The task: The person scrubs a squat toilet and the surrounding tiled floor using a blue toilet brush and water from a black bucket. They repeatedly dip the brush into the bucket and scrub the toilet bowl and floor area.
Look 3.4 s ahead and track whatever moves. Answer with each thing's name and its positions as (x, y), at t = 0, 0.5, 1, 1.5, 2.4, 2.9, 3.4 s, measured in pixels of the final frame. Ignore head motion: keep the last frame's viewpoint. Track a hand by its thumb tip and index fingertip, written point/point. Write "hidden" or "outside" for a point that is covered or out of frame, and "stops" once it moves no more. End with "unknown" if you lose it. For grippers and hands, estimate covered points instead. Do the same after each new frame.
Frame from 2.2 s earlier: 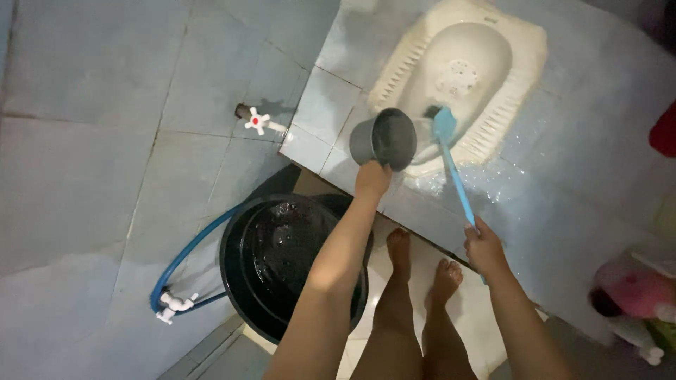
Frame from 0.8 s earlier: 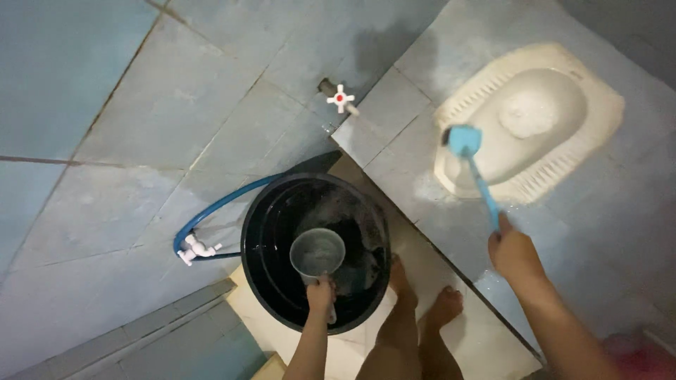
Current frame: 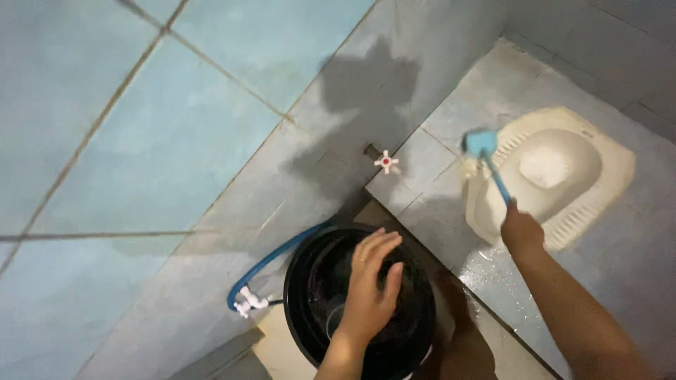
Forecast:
blue long-handled toilet brush: (495, 174) (473, 188) (478, 125) (520, 98) (573, 126) (494, 92) (456, 186)
left hand: (395, 270)/(398, 245) (409, 235)/(417, 219) (409, 229)/(412, 212) (406, 229)/(408, 214) (416, 227)/(419, 211) (431, 224)/(434, 211) (437, 245)/(438, 234)
right hand: (507, 208)/(505, 233) (507, 230)/(499, 206) (496, 170)/(494, 149) (532, 141)/(533, 126) (583, 170)/(586, 170) (510, 139)/(508, 128) (486, 236)/(479, 214)

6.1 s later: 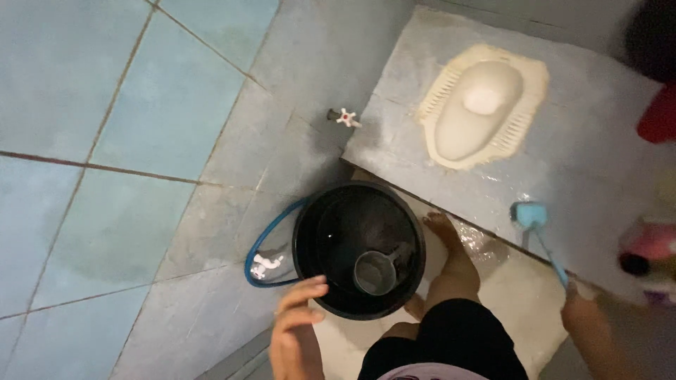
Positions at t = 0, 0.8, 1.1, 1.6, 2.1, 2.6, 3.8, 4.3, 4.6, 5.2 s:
blue long-handled toilet brush: (547, 250) (528, 237) (528, 221) (566, 207) (585, 207) (617, 187) (620, 276) (627, 270) (639, 279) (650, 286)
left hand: (286, 329)/(324, 314) (503, 282)/(498, 282) (513, 250)/(509, 250) (527, 235)/(529, 225) (542, 232)/(549, 213) (569, 213)/(573, 195) (558, 259)/(593, 262) (564, 265)/(587, 258) (581, 271)/(609, 269) (571, 283)/(604, 268)
right hand: (556, 290)/(560, 277) (510, 290)/(514, 282) (600, 313)/(587, 297) outside outside outside outside outside outside outside

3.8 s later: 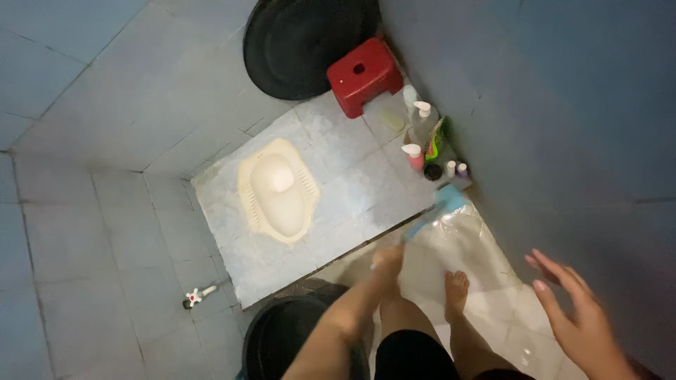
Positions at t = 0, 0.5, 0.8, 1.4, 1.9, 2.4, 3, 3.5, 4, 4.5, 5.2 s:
blue long-handled toilet brush: (425, 221) (427, 211) (430, 214) (439, 211) (373, 244) (359, 235) (357, 202) (394, 233) (354, 181) (380, 188) (355, 174)
left hand: (389, 248)/(402, 231) (396, 247)/(405, 227) (403, 243)/(409, 228) (404, 259)/(411, 226) (343, 282)/(347, 274) (363, 277)/(360, 265) (323, 257)/(324, 242) (226, 221)/(234, 208) (228, 227)/(234, 212) (231, 231)/(234, 215) (208, 238)/(200, 222)
right hand: (537, 284)/(532, 251) (545, 283)/(540, 251) (542, 279)/(538, 249) (530, 274)/(526, 241) (486, 179)/(482, 128) (442, 303)/(432, 283) (378, 242)/(379, 226) (422, 271)/(421, 255) (382, 214)/(379, 197) (398, 233)/(402, 208) (381, 200)/(377, 188)

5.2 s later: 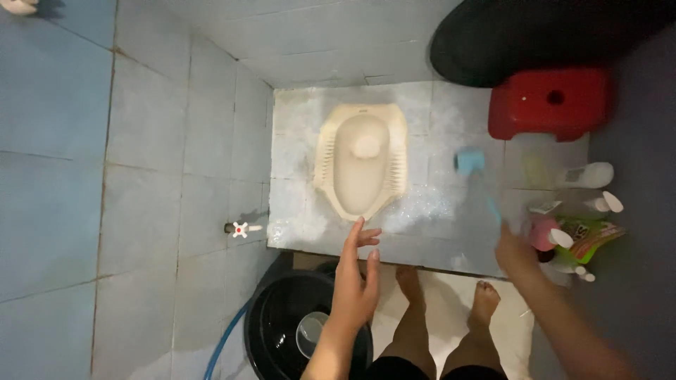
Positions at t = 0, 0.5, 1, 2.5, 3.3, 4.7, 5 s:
blue long-handled toilet brush: (487, 195) (463, 225) (473, 132) (419, 134) (400, 147) (382, 239) (363, 224)
left hand: (373, 252)/(362, 220) (364, 253)/(350, 220) (359, 249)/(346, 219) (340, 251)/(335, 225) (328, 254)/(323, 228) (318, 275)/(309, 251) (314, 281)/(305, 257)
right hand: (508, 243)/(503, 223) (479, 268)/(481, 258) (481, 177)/(482, 163) (436, 174)/(437, 158) (419, 187)/(419, 171) (434, 265)/(415, 247) (402, 243)/(410, 250)

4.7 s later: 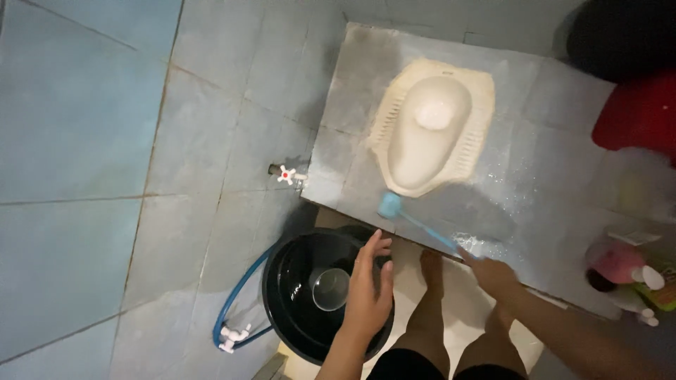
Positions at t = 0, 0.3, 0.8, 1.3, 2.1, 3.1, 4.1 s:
blue long-handled toilet brush: (425, 228) (413, 208) (453, 223) (401, 210) (352, 156) (362, 86) (474, 59)
left hand: (388, 264)/(379, 232) (380, 268)/(373, 238) (389, 268)/(381, 238) (414, 259)/(411, 258) (338, 198)/(337, 186) (344, 123)/(343, 115) (436, 112)/(444, 88)
right hand: (474, 271)/(457, 247) (453, 242)/(457, 249) (487, 266)/(492, 264) (409, 241)/(404, 234) (580, 260)/(578, 257) (522, 208)/(532, 196) (532, 223)/(544, 208)

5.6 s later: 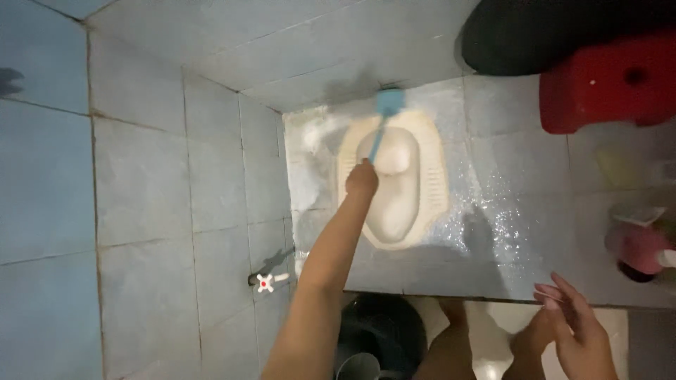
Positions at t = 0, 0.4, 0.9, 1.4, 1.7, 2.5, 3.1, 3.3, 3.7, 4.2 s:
blue long-handled toilet brush: (379, 133) (445, 186) (587, 366) outside outside outside outside outside outside outside
left hand: (367, 173)/(366, 168) (425, 240)/(418, 217) outside outside outside outside outside outside outside outside
right hand: (553, 299)/(554, 278) (557, 339)/(552, 310) outside outside outside outside outside outside outside outside

